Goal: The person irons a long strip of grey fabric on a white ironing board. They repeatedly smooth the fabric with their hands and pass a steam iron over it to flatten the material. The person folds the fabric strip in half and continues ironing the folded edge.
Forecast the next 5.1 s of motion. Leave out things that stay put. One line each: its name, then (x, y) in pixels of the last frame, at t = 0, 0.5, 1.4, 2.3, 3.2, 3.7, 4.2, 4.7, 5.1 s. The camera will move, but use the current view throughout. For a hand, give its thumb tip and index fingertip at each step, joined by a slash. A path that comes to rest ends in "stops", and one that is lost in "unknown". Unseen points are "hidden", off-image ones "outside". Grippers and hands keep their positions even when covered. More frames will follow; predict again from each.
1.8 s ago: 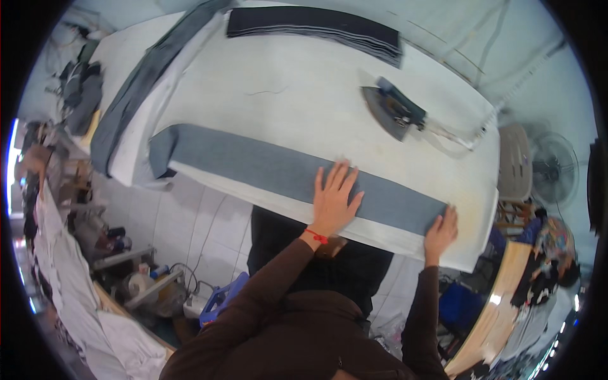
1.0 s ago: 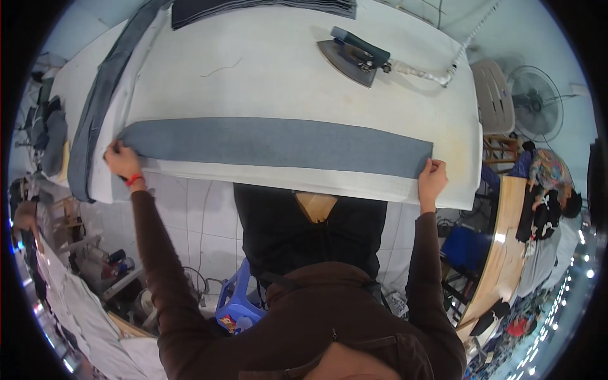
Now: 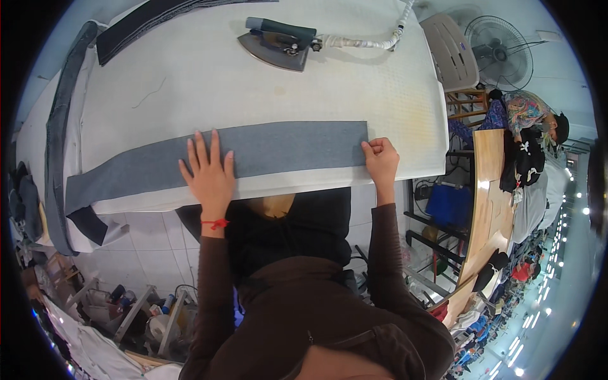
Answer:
left hand: (227, 152)/(213, 130) (320, 131)/(320, 119) (331, 137)/(344, 129) (347, 149)/(352, 127) (341, 135)/(349, 127) (340, 140)/(346, 131) (354, 151)/(360, 129) stops
right hand: (367, 142)/(373, 144) (363, 124)/(365, 119) (369, 134)/(364, 127) (370, 141)/(363, 129) (368, 131)/(365, 125) (368, 135)/(363, 126) (374, 148)/(364, 129) (295, 32)/(304, 21) (264, 28)/(288, 34)

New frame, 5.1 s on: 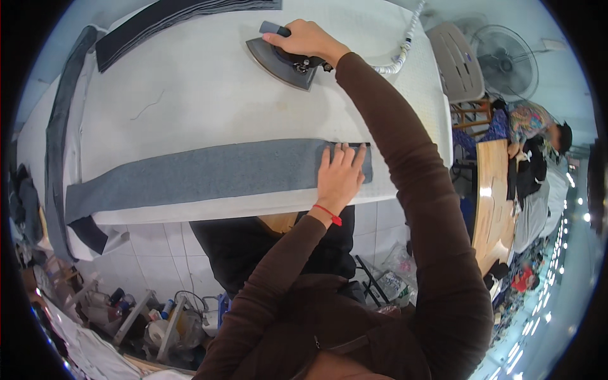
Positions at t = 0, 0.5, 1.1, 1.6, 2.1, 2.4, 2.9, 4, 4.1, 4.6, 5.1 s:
long grey fabric strip: (226, 170) (237, 169) (242, 169) (246, 169) (245, 168) (242, 167) (240, 169) (225, 170) (223, 170) (217, 169) (206, 168)
steam iron: (285, 57) (397, 127) (383, 143) (380, 146) (375, 148) (374, 148) (359, 148) (340, 148) (337, 148) stops
right hand: (264, 39)/(289, 44) (394, 105)/(405, 117) (385, 129)/(397, 140) (380, 132)/(395, 143) (375, 137)/(389, 144) (373, 139)/(387, 144) (359, 141)/(375, 142) (333, 143)/(355, 140) (331, 145)/(354, 142) stops

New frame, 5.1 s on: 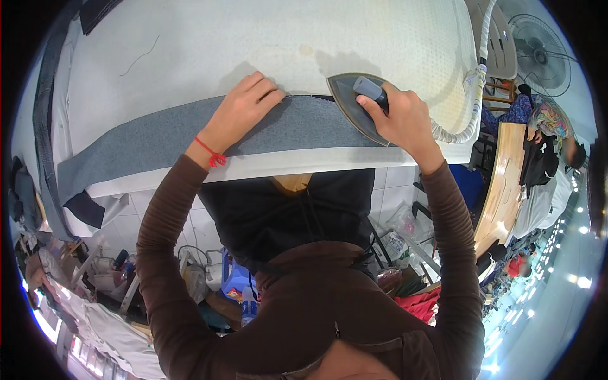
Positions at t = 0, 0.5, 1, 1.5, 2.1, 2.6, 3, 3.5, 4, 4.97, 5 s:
long grey fabric strip: (211, 122) (205, 122) (204, 124) (207, 122) (197, 125) (192, 124) (193, 124) (246, 124) (250, 122) (225, 125) (225, 125)
steam iron: (363, 104) (360, 104) (353, 102) (341, 101) (326, 98) (306, 94) (370, 72) (400, 46) (400, 46) (393, 49) (392, 50)
left hand: (269, 105)/(280, 93) (267, 114)/(278, 101) (267, 109)/(279, 97) (268, 109)/(279, 94) (249, 111)/(261, 94) (251, 113)/(260, 101) (249, 114)/(256, 104) (240, 104)/(236, 92) (237, 105)/(231, 95) (277, 111)/(284, 99) (276, 111)/(284, 99)
right hand: (358, 99)/(383, 101) (354, 97)/(379, 99) (346, 96)/(373, 97) (334, 94)/(363, 95) (314, 94)/(349, 95) (293, 91)/(330, 89) (364, 52)/(391, 65) (421, 116)/(422, 122) (414, 120)/(417, 125) (392, 35)/(399, 32) (390, 36)/(398, 33)

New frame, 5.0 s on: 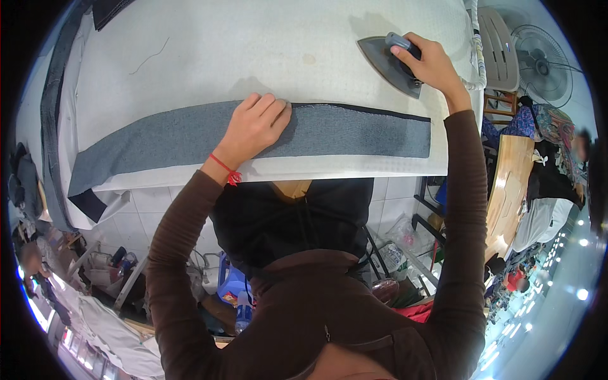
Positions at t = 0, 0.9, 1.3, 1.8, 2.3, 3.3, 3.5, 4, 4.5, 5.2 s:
long grey fabric strip: (228, 128) (217, 129) (210, 124) (197, 127) (186, 126) (180, 129) (177, 132) (245, 134) (258, 130) (269, 125)
steam iron: (394, 62) (353, 97) (344, 98) (336, 99) (326, 99) (312, 98) (323, 100) (388, 101) (371, 78) (382, 59)
left hand: (278, 118)/(286, 106) (269, 118)/(280, 105) (265, 116)/(276, 106) (253, 113)/(263, 101) (245, 115)/(252, 103) (231, 120)/(241, 106) (228, 120)/(237, 106) (243, 115)/(250, 103) (266, 95)/(266, 91) (279, 95)/(271, 92)
right hand: (393, 47)/(401, 45) (342, 105)/(359, 89) (332, 107)/(353, 91) (324, 107)/(343, 92) (312, 109)/(336, 93) (300, 109)/(324, 90) (313, 107)/(335, 92) (390, 91)/(402, 88) (366, 60)/(382, 57) (310, 89)/(313, 89)

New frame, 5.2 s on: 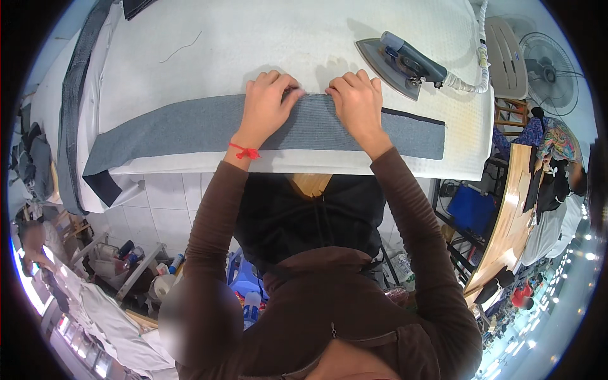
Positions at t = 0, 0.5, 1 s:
long grey fabric strip: (290, 123) (300, 124) (270, 120)
steam iron: (397, 64) (392, 62) (382, 94)
left hand: (301, 94)/(293, 91) (301, 92)/(296, 84) (203, 171)/(197, 163)
right hand: (330, 90)/(334, 90) (397, 53)/(411, 43) (379, 83)/(395, 86)

